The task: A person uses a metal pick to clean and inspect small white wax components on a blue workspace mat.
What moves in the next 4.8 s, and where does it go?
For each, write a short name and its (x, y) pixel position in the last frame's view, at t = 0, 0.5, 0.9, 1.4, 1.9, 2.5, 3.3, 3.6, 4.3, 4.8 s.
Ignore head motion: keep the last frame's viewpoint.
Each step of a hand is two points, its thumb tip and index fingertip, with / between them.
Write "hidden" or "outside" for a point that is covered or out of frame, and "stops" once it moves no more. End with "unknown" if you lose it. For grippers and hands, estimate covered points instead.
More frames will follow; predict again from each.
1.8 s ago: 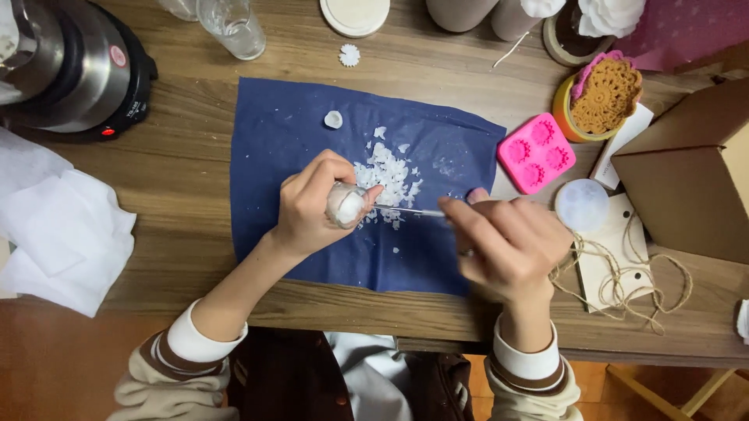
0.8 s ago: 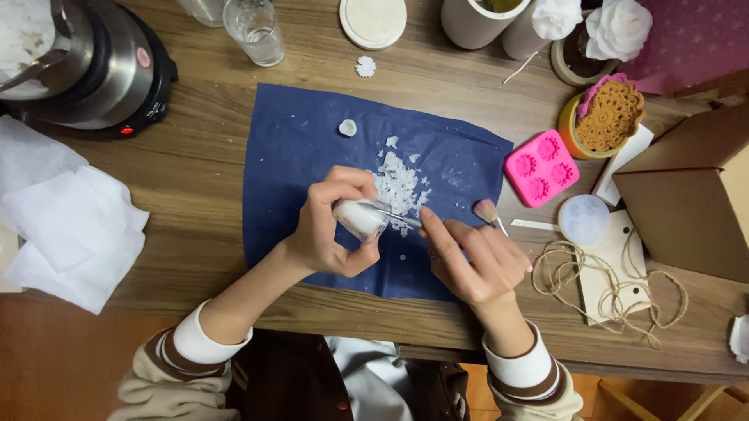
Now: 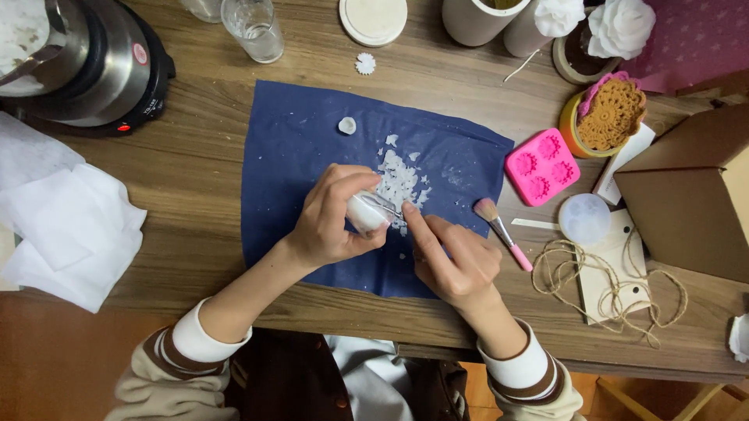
small clear shot glass: (370, 212) (367, 223) (367, 224) (387, 219) (388, 217) (390, 216) (379, 194) (390, 208) (384, 217) (385, 214)
white molded wax block: (365, 214) (365, 224) (365, 225) (384, 219) (384, 218) (388, 216) (376, 194) (385, 209) (381, 218) (383, 216)
double-ended metal pick: (419, 225) (419, 232) (418, 232) (438, 232) (440, 232) (443, 225) (442, 215) (448, 226) (444, 234) (445, 233)
left hand: (387, 213)/(378, 176) (383, 222)/(378, 198) (380, 224)/(375, 202) (401, 229)/(394, 196) (395, 228)/(396, 196) (399, 227)/(395, 196) (391, 222)/(386, 169) (413, 238)/(397, 194) (406, 243)/(391, 203) (408, 244)/(394, 196)
right hand: (432, 230)/(401, 208) (430, 243)/(401, 215) (423, 241)/(402, 216) (415, 224)/(415, 205) (413, 222)/(417, 212) (419, 217)/(428, 215) (434, 210)/(428, 201) (433, 218)/(421, 206) (437, 232)/(418, 214) (431, 225)/(420, 213)

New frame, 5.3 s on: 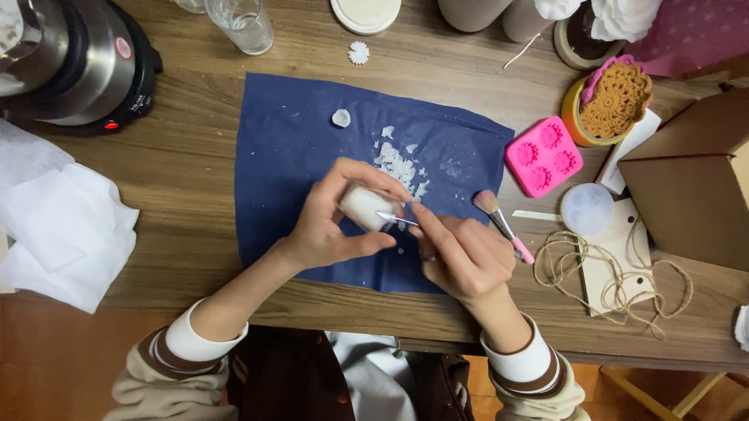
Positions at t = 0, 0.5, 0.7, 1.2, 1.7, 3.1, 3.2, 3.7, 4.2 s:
small clear shot glass: (370, 207) (378, 214) (379, 214) (377, 216) (376, 214) (363, 230) (363, 230) (373, 224) (376, 223)
white molded wax block: (367, 207) (376, 215) (377, 215) (375, 218) (374, 218) (364, 231) (365, 231) (375, 226) (377, 224)
double-ended metal pick: (442, 232) (435, 231) (435, 232) (437, 235) (435, 231) (428, 247) (428, 248) (432, 233) (436, 237)
left hand: (397, 241)/(383, 189) (406, 242)/(396, 197) (407, 241)/(392, 200) (405, 240)/(387, 204) (404, 244)/(384, 198) (396, 255)/(385, 228) (396, 253)/(384, 228) (375, 233)/(410, 206) (386, 244)/(399, 203)
right hand: (425, 223)/(415, 209) (422, 230)/(410, 211) (420, 230)/(411, 212) (426, 229)/(413, 216) (426, 222)/(411, 212) (409, 270)/(404, 233) (408, 274)/(402, 233) (409, 225)/(397, 220) (408, 227)/(403, 222)

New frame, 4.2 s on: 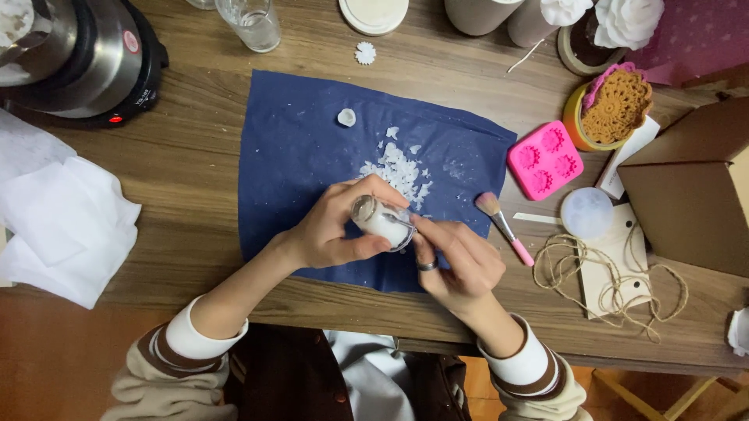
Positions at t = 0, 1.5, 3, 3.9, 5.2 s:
small clear shot glass: (382, 222) (365, 203) (381, 218) (370, 216) (366, 208)
white molded wax block: (383, 223) (366, 206) (382, 220) (374, 218) (369, 211)
double-ended metal pick: (441, 237) (443, 235) (444, 239) (430, 248) (429, 241)
left hand: (392, 243)/(404, 203) (337, 219)/(388, 173) (375, 230)/(399, 206) (404, 254)/(395, 206) (381, 247)/(384, 194)

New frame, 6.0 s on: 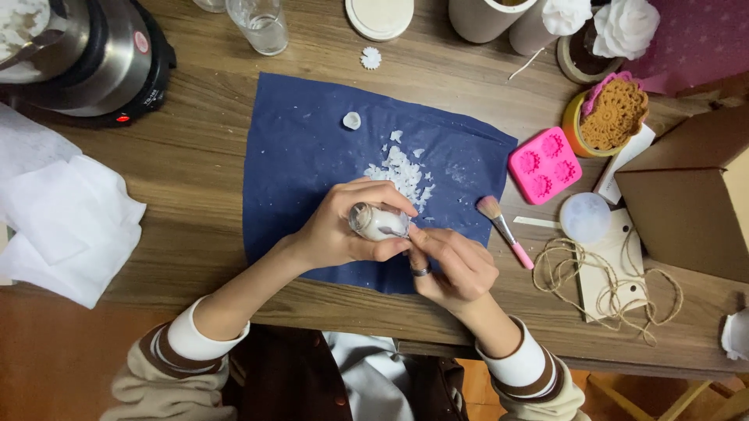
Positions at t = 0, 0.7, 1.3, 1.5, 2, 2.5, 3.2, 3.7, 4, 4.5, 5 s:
small clear shot glass: (378, 223) (362, 192) (379, 186) (376, 181) (303, 141) (292, 130) stops
white molded wax block: (383, 225) (385, 211) (398, 202) (406, 208) (431, 195) (457, 204) (416, 213) (394, 194) (379, 191) (357, 230) (365, 229)
double-ended metal pick: (435, 248) (444, 234) (456, 215) (458, 216) (466, 207) (466, 221) (457, 220) (468, 210) (460, 222) (456, 231) (451, 241)
left hand: (413, 244)/(417, 216) (362, 180)/(406, 190) (374, 157)/(412, 164) (351, 142)/(415, 153) (283, 113)/(326, 146) (265, 119)/(321, 137) (422, 233)/(419, 190) (396, 212)/(399, 173) (408, 219)/(408, 159) (406, 216)/(365, 241) (405, 212)/(372, 234)
right hand: (409, 236)/(409, 236) (420, 225)/(413, 217) (405, 213)/(422, 187) (404, 223)/(426, 198) (436, 206)/(444, 181) (476, 218)/(450, 182) (404, 230)/(420, 202) (447, 201)/(446, 188) (436, 212)/(431, 204) (425, 223)/(423, 216) (416, 255)/(423, 223)

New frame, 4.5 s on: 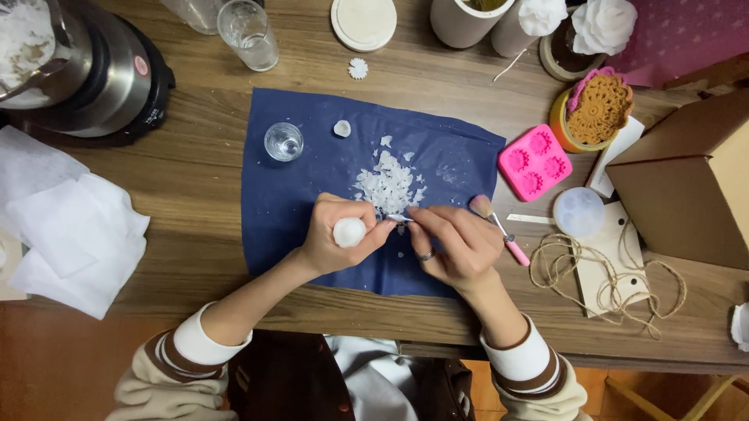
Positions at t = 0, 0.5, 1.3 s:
double-ended metal pick: (442, 228) (439, 238) (422, 251)
right hand: (412, 221)/(411, 215) (405, 253)/(411, 221) (367, 262)/(359, 234)

